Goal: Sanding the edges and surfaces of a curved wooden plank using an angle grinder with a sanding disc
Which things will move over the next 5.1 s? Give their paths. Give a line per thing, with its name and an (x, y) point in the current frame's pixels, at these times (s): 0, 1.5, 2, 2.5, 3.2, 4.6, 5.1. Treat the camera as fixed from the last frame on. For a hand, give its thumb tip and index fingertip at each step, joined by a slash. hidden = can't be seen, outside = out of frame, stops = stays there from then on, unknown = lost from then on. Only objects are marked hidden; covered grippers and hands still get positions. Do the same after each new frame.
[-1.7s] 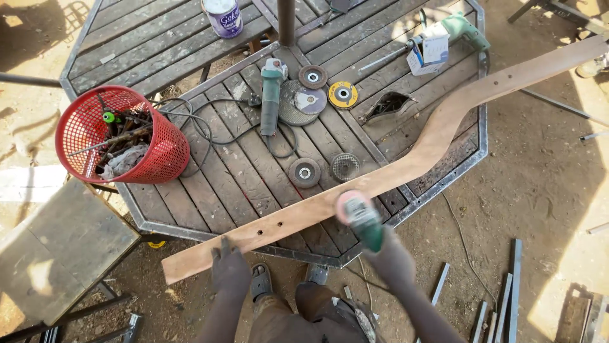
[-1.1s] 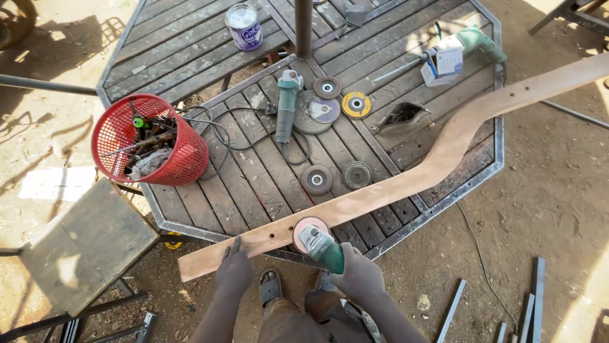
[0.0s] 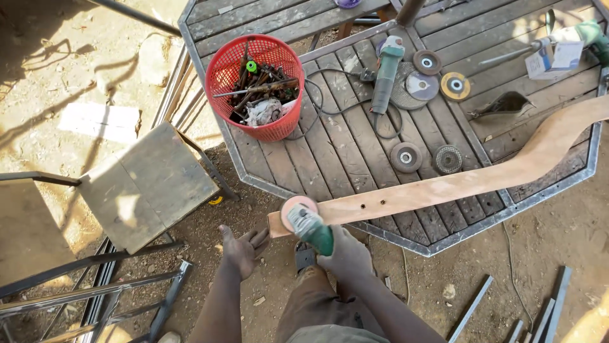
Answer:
green angle grinder with pink sanding disc: (313, 231) (514, 193) (540, 183) (556, 192) (527, 209) (548, 188) outside
long curved wooden plank: (514, 172) (589, 153) outside outside outside outside outside
left hand: (218, 228)/(256, 230) (390, 209)/(363, 207) (405, 200)/(374, 203) (405, 198)/(375, 204) (411, 201)/(385, 199) (438, 183)/(412, 186) (485, 176)/(441, 176)
right hand: (321, 258)/(331, 236) (509, 219)/(527, 210) (532, 209)/(548, 199) (553, 220)/(569, 206) (524, 234)/(535, 224) (554, 207)/(565, 186) outside

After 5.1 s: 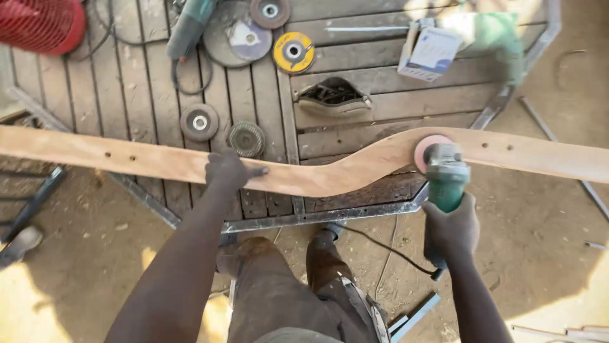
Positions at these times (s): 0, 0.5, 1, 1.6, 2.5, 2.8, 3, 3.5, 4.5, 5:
green angle grinder with pink sanding disc: (445, 189) (386, 191) (505, 160) (409, 171) (401, 187) (459, 177) (371, 205) (452, 187) (555, 185) (456, 184)
long curved wooden plank: (328, 179) (335, 178) (341, 176) (335, 181) (330, 180) (331, 179) (329, 180) (330, 178) (330, 180) (304, 187)
left hand: (268, 171)/(222, 155) (269, 170)/(223, 153) (270, 168)/(226, 159) (269, 169)/(227, 160) (269, 168)/(226, 160) (269, 170)/(225, 159) (269, 168)/(227, 160) (269, 167)/(228, 160) (391, 183)/(379, 135) (359, 179)/(353, 149)
right hand: (420, 206)/(451, 196) (386, 221)/(402, 196) (480, 182)/(507, 182) (407, 202)/(420, 183) (396, 217)/(410, 201) (440, 204)/(466, 201) (371, 237)/(387, 216) (430, 216)/(457, 205) (528, 207)/(549, 206) (452, 212)/(470, 197)

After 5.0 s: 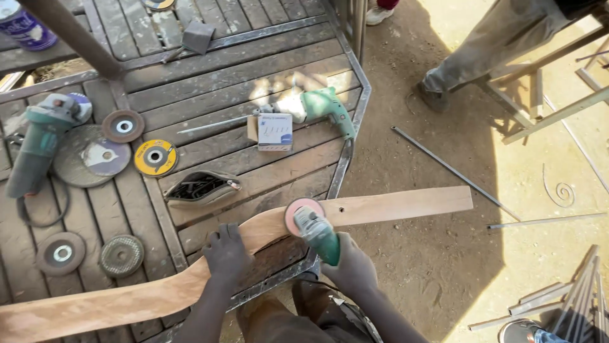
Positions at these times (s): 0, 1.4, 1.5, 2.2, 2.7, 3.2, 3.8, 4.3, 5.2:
green angle grinder with pink sanding disc: (321, 237) (347, 242) (383, 241) (324, 262) (352, 255) (382, 256) (389, 240) (477, 234) (476, 247)
long curved wooden plank: (192, 284) (159, 297) (158, 296) (154, 298) (150, 301) (150, 295) (186, 269) (204, 260) (218, 251)
left hand: (250, 255)/(235, 228) (228, 269)/(209, 238) (230, 269)/(209, 238) (228, 272)/(203, 236) (225, 270)/(203, 239) (202, 282)/(180, 250) (298, 244)/(299, 218) stops
right hand: (324, 265)/(336, 245) (340, 272)/(356, 261) (369, 267)/(389, 264) (318, 293)/(335, 277) (340, 284)/(355, 277) (371, 283)/(387, 273) (395, 271)/(405, 252) (461, 248)/(478, 250) (460, 260)/(475, 261)

